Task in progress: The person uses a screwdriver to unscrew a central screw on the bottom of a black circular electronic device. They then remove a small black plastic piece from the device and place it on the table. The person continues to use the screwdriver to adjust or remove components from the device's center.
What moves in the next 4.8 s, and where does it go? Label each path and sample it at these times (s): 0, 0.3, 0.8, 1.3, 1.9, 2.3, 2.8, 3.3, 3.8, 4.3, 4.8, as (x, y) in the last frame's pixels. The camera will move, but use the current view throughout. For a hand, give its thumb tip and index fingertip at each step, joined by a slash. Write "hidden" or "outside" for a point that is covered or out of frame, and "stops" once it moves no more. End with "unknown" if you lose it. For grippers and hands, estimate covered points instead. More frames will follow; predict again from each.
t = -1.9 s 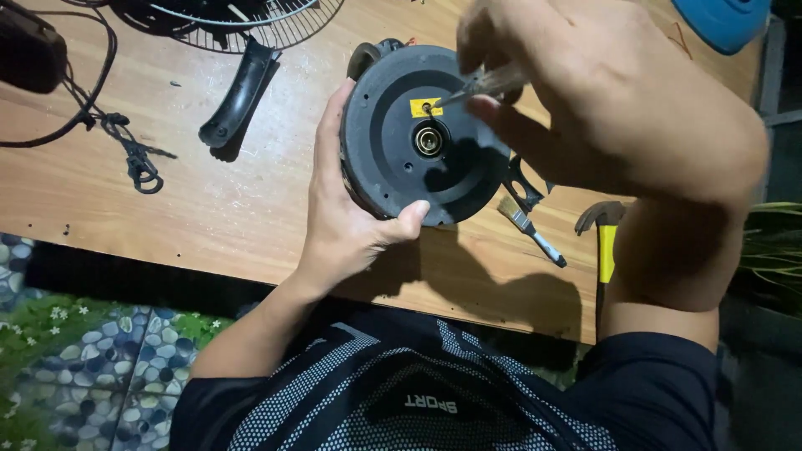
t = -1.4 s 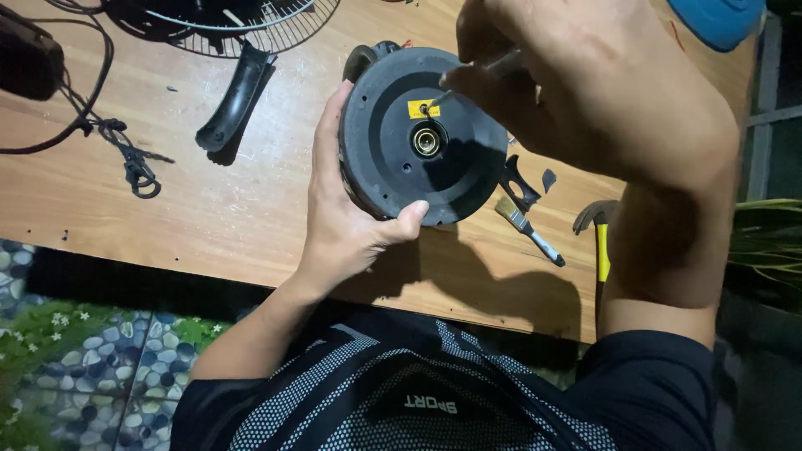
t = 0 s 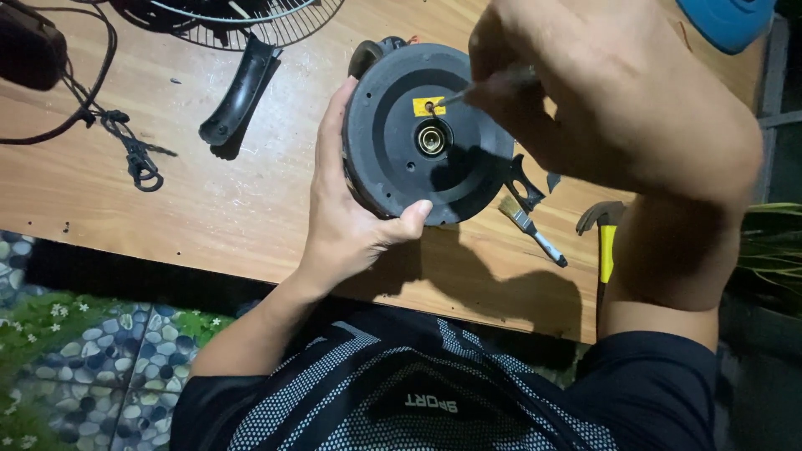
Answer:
clear-handled screwdriver: (489, 85) (483, 92) (487, 71) (488, 84) (491, 81) (490, 89) (492, 79) (491, 81) (494, 76) (502, 70) (501, 66)
right hand: (470, 69)/(495, 65) (486, 87)/(484, 72) (470, 69)/(503, 47) (492, 66)/(494, 63) (478, 69)/(491, 48) (480, 79)/(496, 68) (474, 77)/(503, 58) (474, 77)/(492, 43) (475, 93)/(501, 58) (467, 78)/(500, 60) (454, 77)/(489, 51)

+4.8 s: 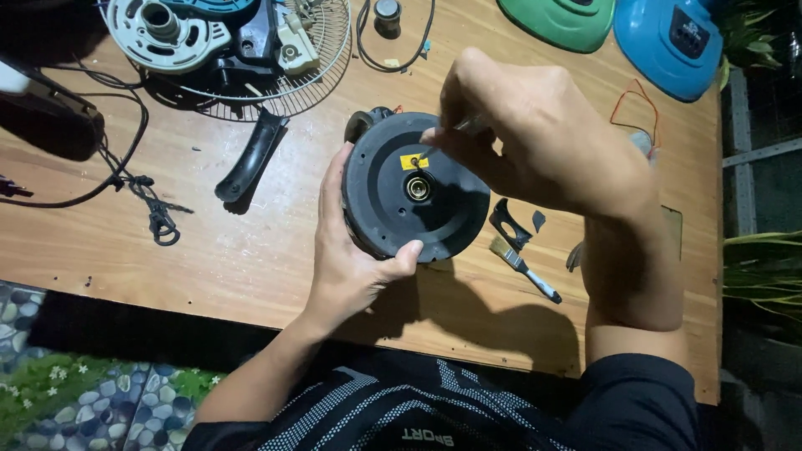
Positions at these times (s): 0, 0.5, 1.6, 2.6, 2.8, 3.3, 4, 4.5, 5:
clear-handled screwdriver: (464, 130) (467, 136) (461, 130) (464, 135) (464, 137) (587, 158) (508, 162) (516, 153) (515, 148)
right hand: (429, 140)/(453, 120) (457, 147)/(471, 129) (434, 144)/(462, 116) (444, 140)/(469, 122) (452, 157)/(457, 113) (603, 76)/(604, 73) (461, 164)/(466, 151) (469, 161)/(473, 131) (471, 154)/(466, 132)

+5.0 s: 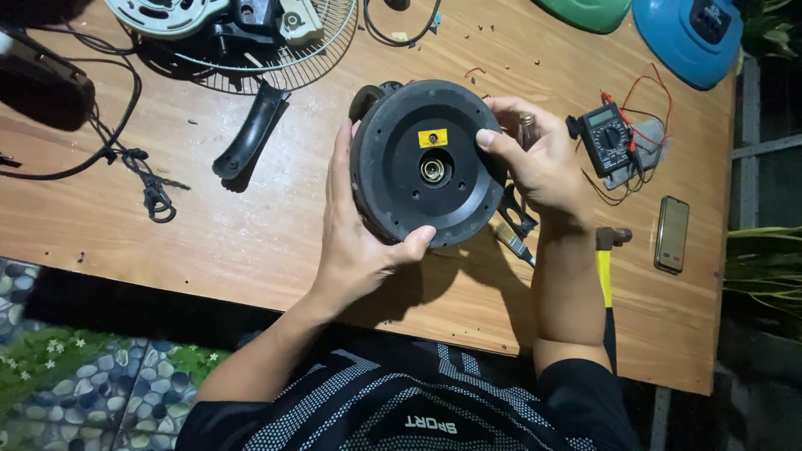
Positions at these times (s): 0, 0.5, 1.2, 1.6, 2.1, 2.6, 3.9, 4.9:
clear-handled screwdriver: (526, 128) (539, 109) (566, 106) (536, 129) (523, 133) stops
round black base cover with yellow sticker: (432, 164) (457, 132) (510, 123) (446, 168) stops
steel electric kettle body with black handle: (422, 168) (423, 185) (420, 173) (417, 173) (416, 174) (411, 173) (400, 176) (416, 177)
small screw: (432, 138) (466, 104) (521, 95) (446, 143) (435, 145) stops
left hand: (430, 232)/(344, 125) (453, 243)/(364, 138) (447, 250)/(357, 135) (446, 253)/(351, 135) (449, 263)/(348, 141) (447, 254)/(314, 136) (427, 261)/(310, 156) (431, 224)/(348, 147)
right hand: (479, 133)/(474, 109) (503, 112)/(487, 110) (549, 104)/(523, 106) (490, 132)/(487, 113) (477, 136)/(478, 120) (481, 131)/(477, 112) (476, 129)/(472, 115) (474, 128)/(471, 115)

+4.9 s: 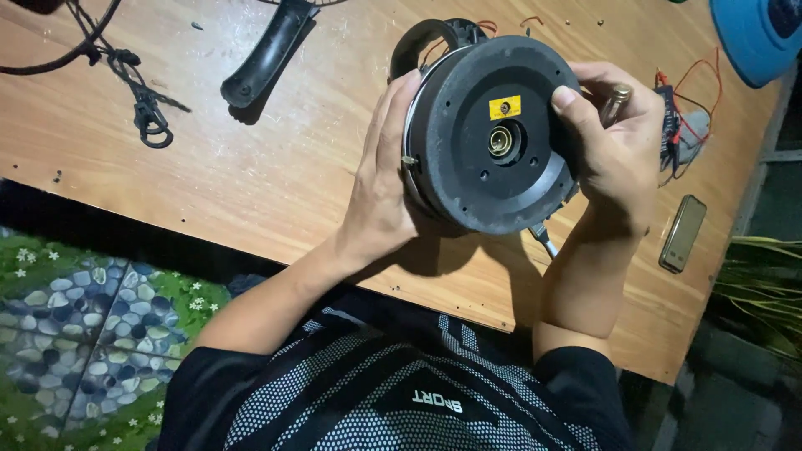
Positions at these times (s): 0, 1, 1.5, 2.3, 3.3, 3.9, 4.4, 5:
steel electric kettle body with black handle: (476, 140) (477, 142) (476, 141) (476, 144) (482, 140) (488, 139) stops
left hand: (476, 197)/(405, 90) (480, 217)/(402, 94) (416, 177)/(443, 115) (391, 157)/(444, 125) (400, 170)/(442, 121) (408, 172)/(443, 125) stops
right hand: (558, 91)/(551, 74) (551, 94)/(558, 80) (552, 91)/(558, 79) (551, 92)/(557, 79) (549, 86)/(562, 54) (550, 86)/(561, 52) (552, 79)/(559, 43) (548, 82)/(557, 50)

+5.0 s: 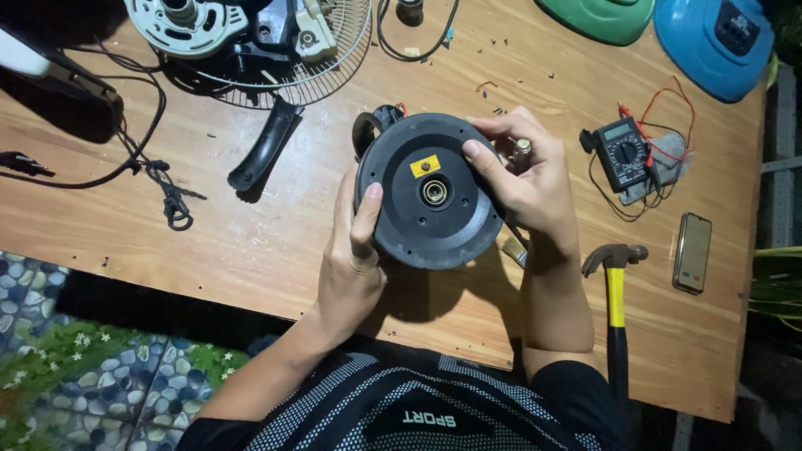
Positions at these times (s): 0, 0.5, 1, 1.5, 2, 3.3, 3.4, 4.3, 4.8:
clear-handled screwdriver: (520, 153) (519, 158) (521, 152) (470, 178) (451, 172) (457, 183) (464, 184) (471, 176) (466, 182)
left hand: (369, 223)/(377, 184) (365, 226)/(371, 182) (362, 227)/(368, 184) (354, 236)/(369, 190) (352, 238)/(369, 190) (348, 238)/(372, 187) (349, 237)/(370, 187) (355, 236)/(368, 190) (359, 230)/(368, 188)
right hand: (467, 142)/(470, 117) (465, 141)/(470, 118) (466, 140)/(471, 107) (427, 173)/(423, 157) (425, 161)/(437, 149) (446, 160)/(445, 150) (457, 160)/(451, 147) (429, 154)/(438, 147) (424, 174)/(413, 159)

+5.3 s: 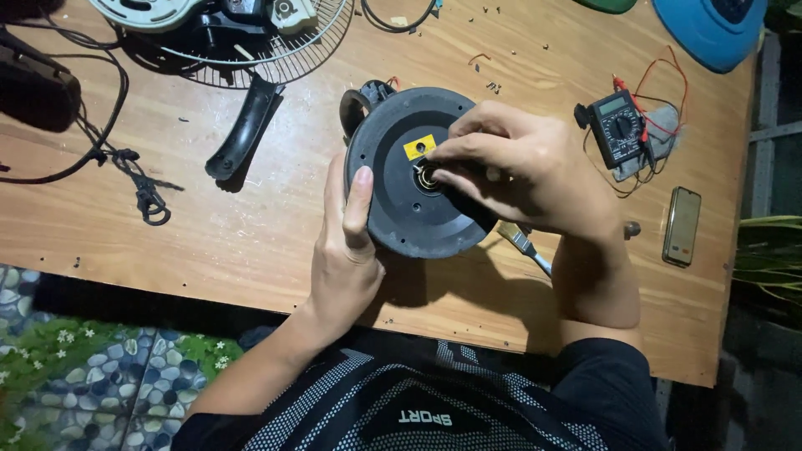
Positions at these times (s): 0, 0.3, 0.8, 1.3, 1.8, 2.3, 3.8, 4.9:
clear-handled screwdriver: (494, 174) (469, 178) (485, 172) (489, 169) (532, 155) (568, 192) (492, 211) (407, 226)
round black base cover with yellow sticker: (425, 173) (422, 174) (427, 172) (426, 173) (430, 176) (426, 173) (422, 164) (327, 147)
steel electric kettle body with black handle: (417, 174) (416, 176) (421, 172) (420, 173) (424, 176) (422, 175) (419, 168) (341, 163)
small flat metal bracket: (420, 164) (421, 165) (423, 165) (478, 164) (508, 163) stops
left hand: (350, 227)/(367, 181) (353, 223)/(364, 181) (371, 214)/(370, 180) (368, 217)/(366, 180) (396, 209)/(370, 170) (389, 205)/(365, 166) (380, 210)/(353, 162) (352, 211)/(290, 137)
right hand: (436, 181)/(433, 152) (420, 178)/(423, 162) (438, 168)/(440, 138) (450, 157)/(448, 154) (514, 163)/(514, 161) (545, 200)/(542, 195) (477, 212)/(477, 203) (388, 235)/(406, 165)

